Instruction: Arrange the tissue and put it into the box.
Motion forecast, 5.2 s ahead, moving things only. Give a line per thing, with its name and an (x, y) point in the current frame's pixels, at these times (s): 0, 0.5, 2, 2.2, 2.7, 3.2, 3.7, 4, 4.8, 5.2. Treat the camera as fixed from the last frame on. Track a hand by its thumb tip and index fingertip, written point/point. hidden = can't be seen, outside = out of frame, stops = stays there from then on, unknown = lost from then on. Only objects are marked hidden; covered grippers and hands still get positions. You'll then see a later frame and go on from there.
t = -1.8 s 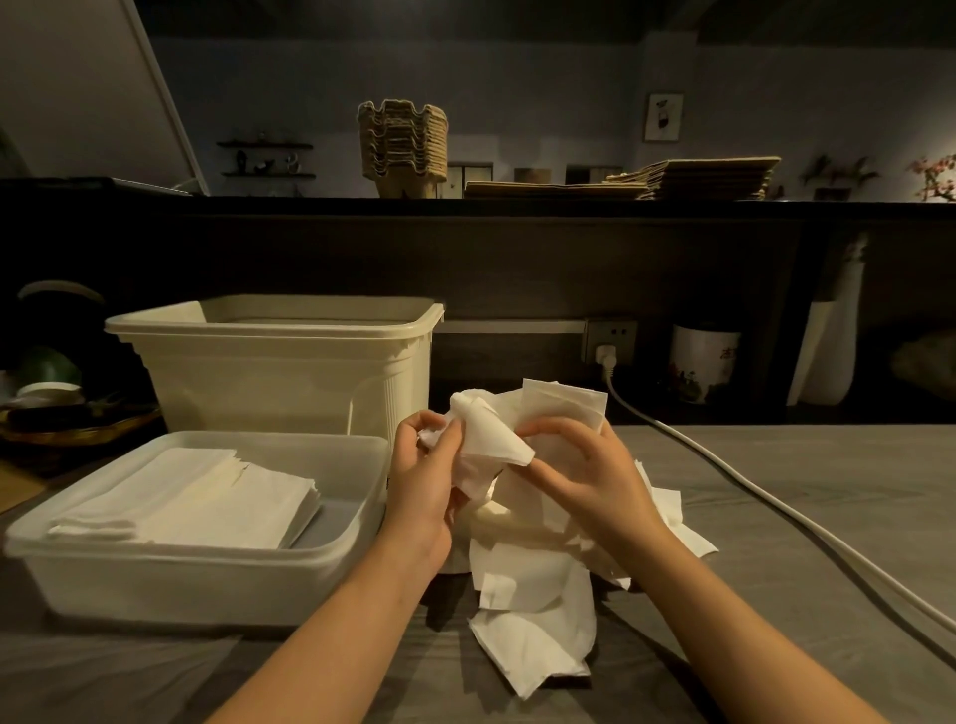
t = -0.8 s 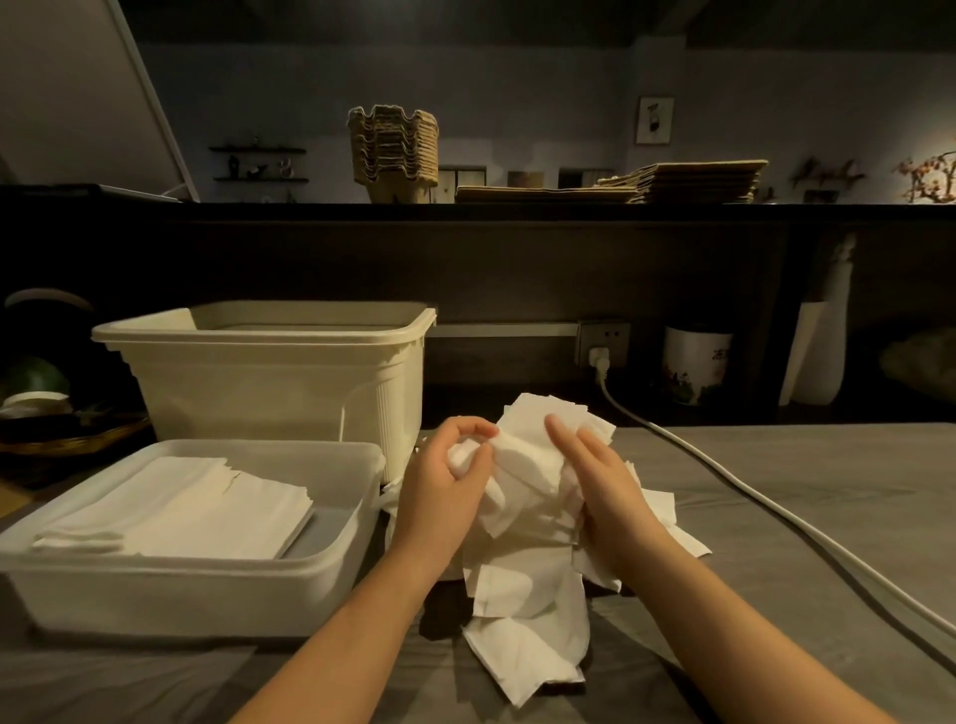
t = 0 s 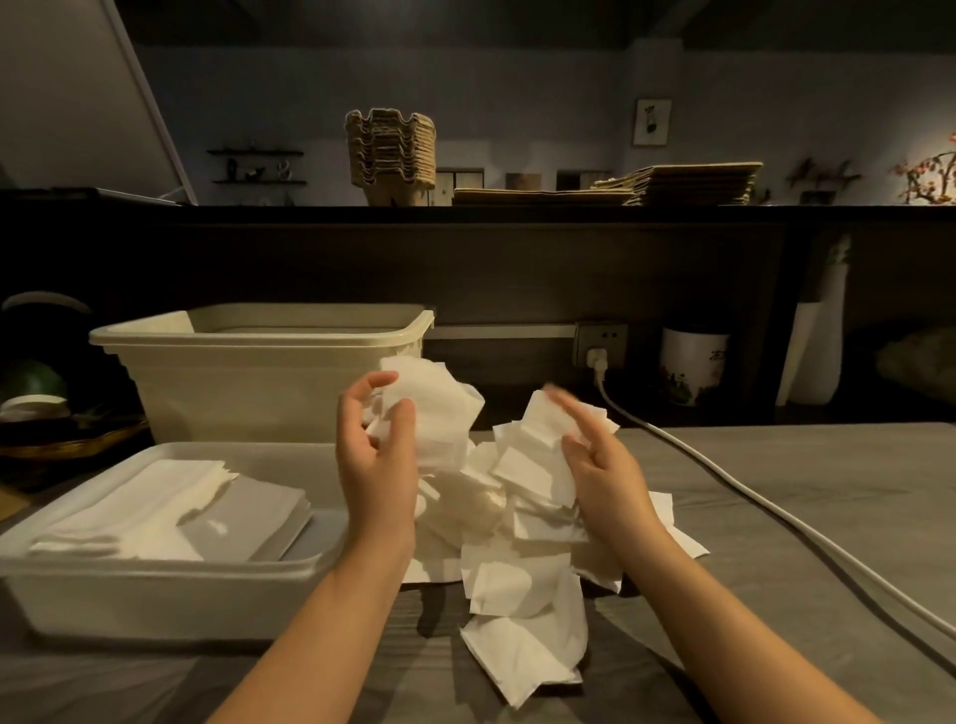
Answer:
stack of white tissues: (545, 448) (527, 448) (540, 470) (538, 472) (526, 454) (533, 459) (561, 446) (580, 431) (528, 444) (530, 445)
left hand: (408, 392)/(398, 370) (496, 441)/(493, 405) (508, 444)/(519, 444) (503, 427)/(528, 449) (500, 435)/(505, 416) (503, 437)/(514, 446) (539, 472)/(531, 454) (476, 420)/(474, 412) (502, 436)/(498, 408) (503, 433)/(504, 415)
right hand: (565, 430)/(540, 385) (538, 421)/(528, 446) (559, 418)/(546, 405) (555, 420)/(541, 407) (564, 425)/(543, 411) (559, 409)/(539, 413) (593, 400)/(580, 400) (631, 395)/(619, 393) (570, 427)/(544, 429) (537, 423)/(537, 423)

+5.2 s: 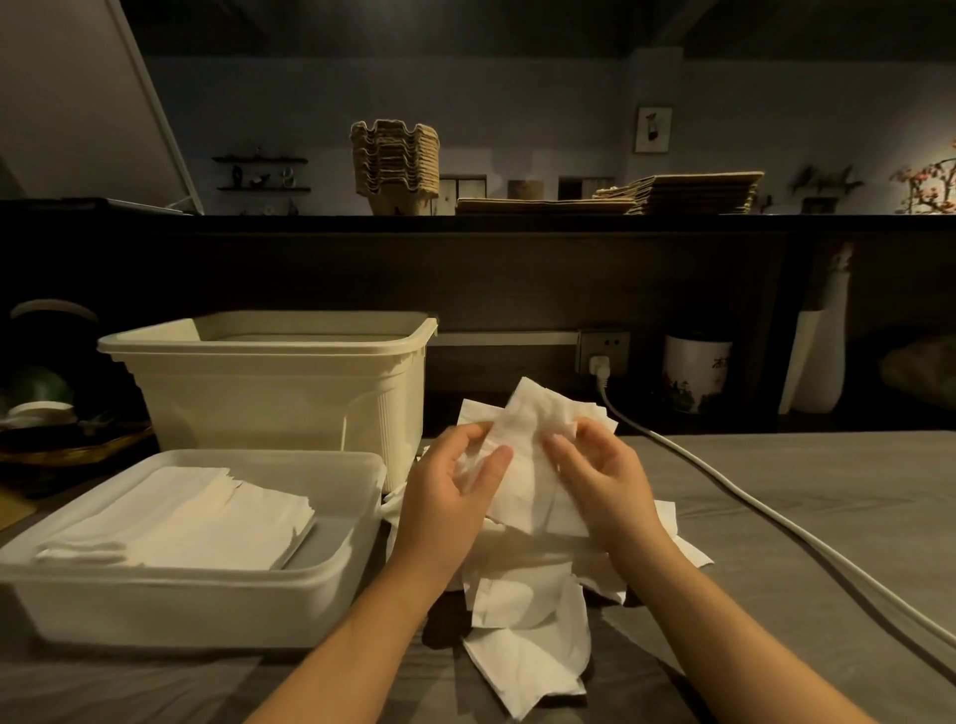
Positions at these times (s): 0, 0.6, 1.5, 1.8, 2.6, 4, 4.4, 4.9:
stack of white tissues: (533, 454) (549, 442) (555, 445) (557, 453) (561, 458) (557, 439) (601, 418) (549, 454)
white folded tissue: (518, 597) (518, 597) (518, 597) (518, 597) (518, 597) (518, 597) (549, 583) hidden
left hand: (506, 441)/(508, 423) (497, 436)/(502, 445) (523, 459)/(531, 460) (526, 468)/(521, 479) (492, 427)/(489, 376) (547, 469)/(518, 409) (592, 611)/(591, 544) (571, 534)/(512, 460)
right hand: (540, 431)/(540, 431) (566, 416)/(561, 422) (548, 426)/(562, 418) (583, 417)/(553, 430) (593, 441)/(564, 447) (559, 428)/(610, 361) (608, 407)/(662, 354) (551, 428)/(600, 356)

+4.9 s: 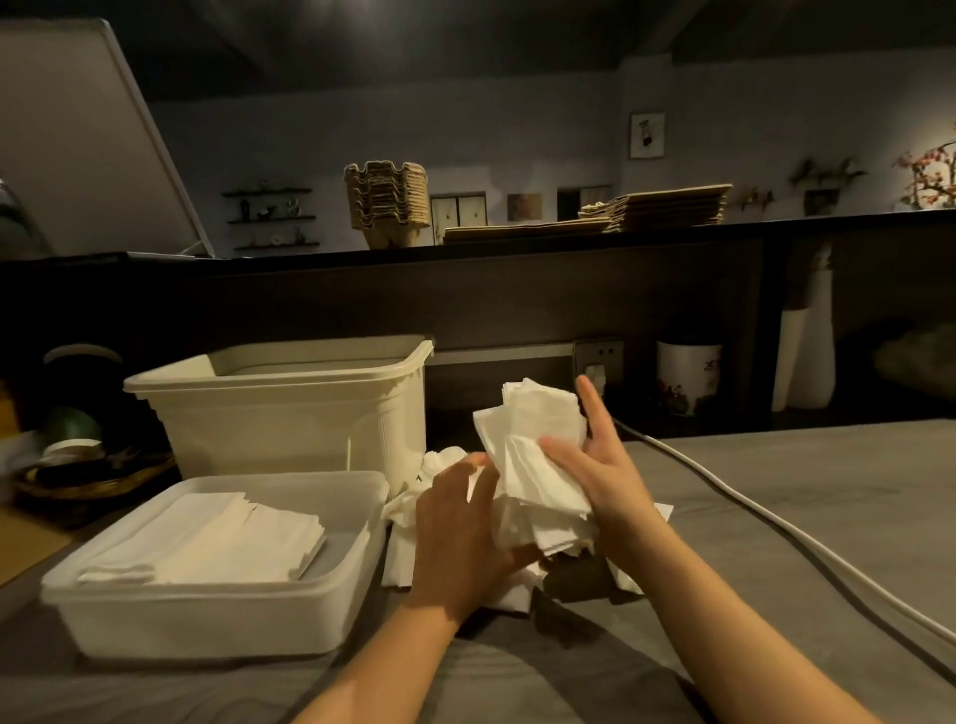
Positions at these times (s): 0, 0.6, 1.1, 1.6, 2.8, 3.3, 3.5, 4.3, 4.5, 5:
stack of white tissues: (538, 463) (520, 542) (527, 599) (512, 586) (512, 611) (521, 620) (522, 623) (521, 615) (522, 618) (522, 592)
left hand: (562, 538)/(506, 470) (521, 505)/(493, 424) (514, 541)/(501, 489) (498, 567)/(467, 481) (514, 610)/(457, 498) (513, 610)/(485, 574) (511, 608)/(489, 588) (507, 592)/(493, 558) (518, 598)/(499, 530) (499, 588)/(466, 512)
right hand: (536, 439)/(579, 369) (488, 521)/(492, 402) (512, 613)/(499, 452) (539, 616)/(532, 497) (539, 634)/(532, 517) (546, 586)/(551, 562) (544, 564)/(538, 522) (559, 545)/(553, 553) (542, 593)/(524, 508) (559, 593)/(551, 502)

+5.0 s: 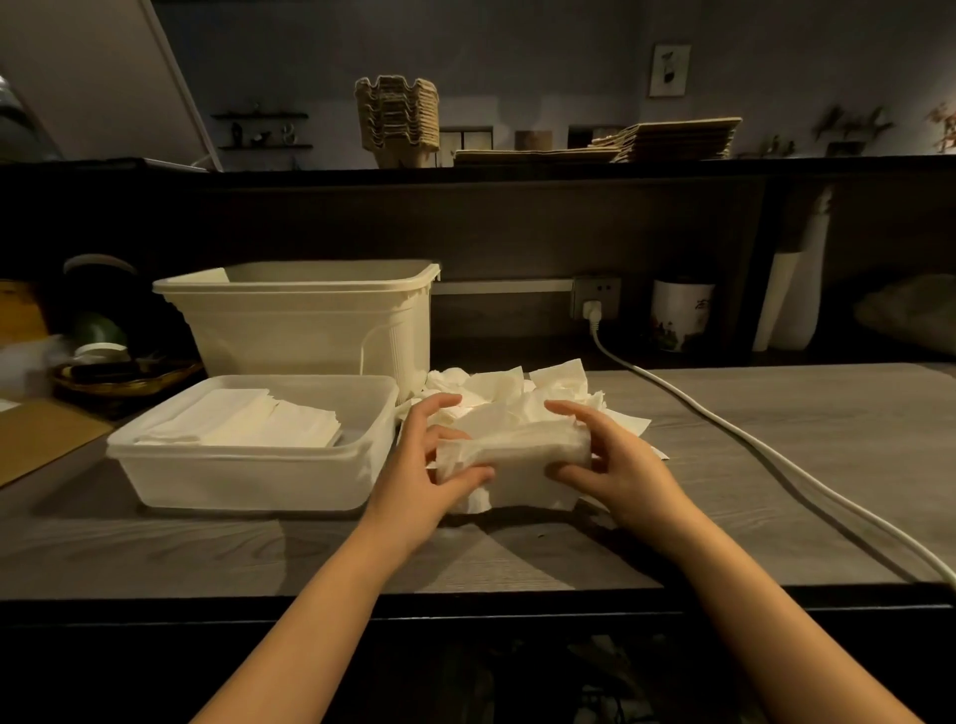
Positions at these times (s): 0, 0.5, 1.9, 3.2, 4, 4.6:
left hand: (494, 463)/(468, 399) (499, 471)/(482, 416) (501, 498)/(475, 433) (486, 451)/(510, 422) (480, 467)/(444, 371) (491, 473)/(468, 390)
right hand: (544, 470)/(541, 395) (536, 491)/(537, 408) (542, 484)/(546, 469) (542, 456)/(514, 423) (541, 476)/(546, 385) (533, 476)/(545, 386)

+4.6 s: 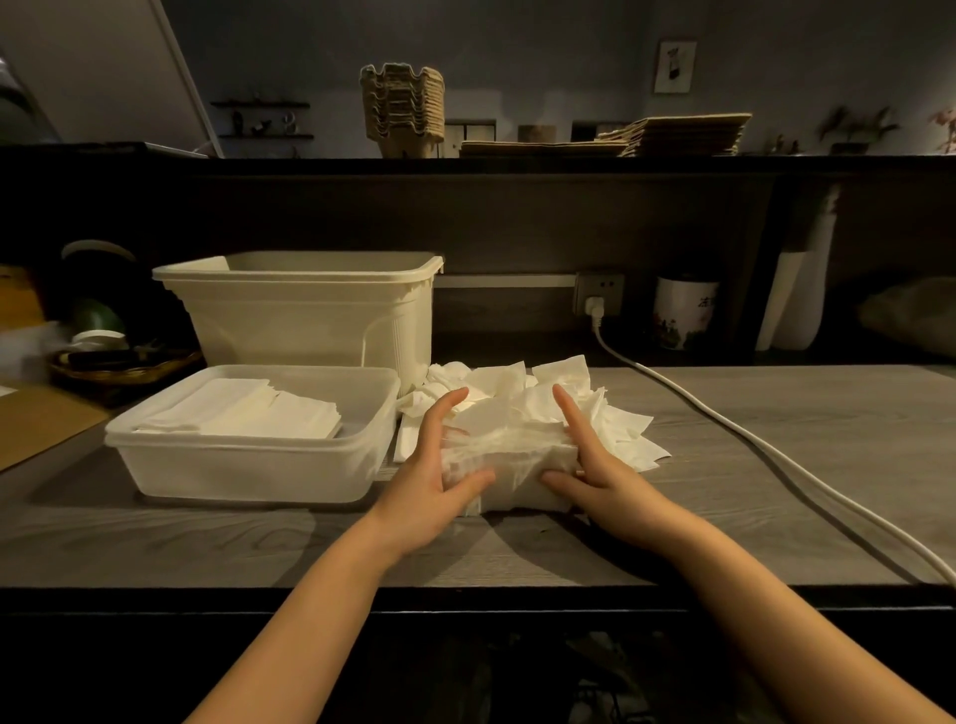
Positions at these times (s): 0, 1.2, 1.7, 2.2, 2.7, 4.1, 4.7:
stack of white tissues: (509, 472) (508, 471) (513, 467) (511, 452) (527, 432) (513, 464) (508, 476)
left hand: (494, 468)/(472, 384) (493, 468)/(488, 411) (503, 493)/(481, 398) (482, 440)/(463, 396) (510, 391)/(493, 381) (509, 475)/(471, 388) (496, 483)/(490, 427)
right hand: (536, 472)/(551, 381) (534, 478)/(534, 443) (536, 491)/(533, 433) (533, 469)/(541, 447) (538, 453)/(544, 436) (529, 478)/(531, 436) (537, 468)/(526, 456)

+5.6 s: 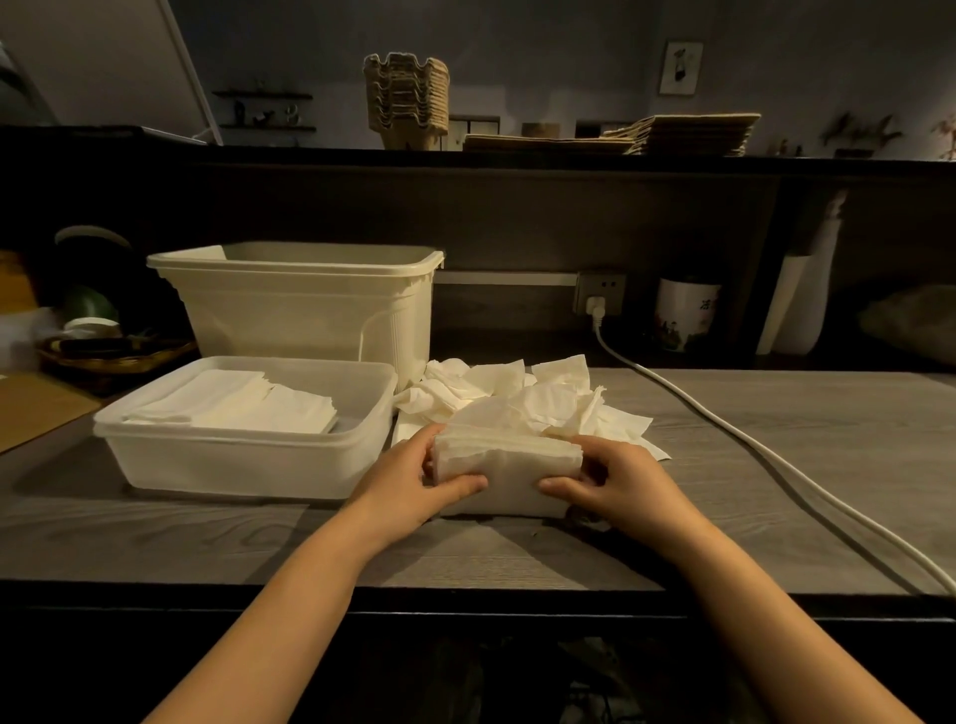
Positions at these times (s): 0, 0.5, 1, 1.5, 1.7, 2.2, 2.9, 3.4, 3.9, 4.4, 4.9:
left hand: (488, 474)/(475, 421) (494, 487)/(470, 423) (486, 482)/(468, 409) (488, 481)/(471, 413) (483, 478)/(469, 420) (489, 479)/(470, 419) (494, 478)/(471, 414) (496, 486)/(468, 406) (490, 472)/(482, 412) (482, 470)/(482, 424) (524, 477)/(507, 399)
right hand: (532, 479)/(531, 434) (534, 486)/(533, 485) (538, 478)/(544, 431) (538, 484)/(555, 463) (539, 480)/(558, 453) (538, 476)/(559, 443) (545, 476)/(551, 446) (545, 470)/(546, 463) (542, 453)/(541, 448) (540, 466)/(545, 435) (543, 466)/(542, 449)

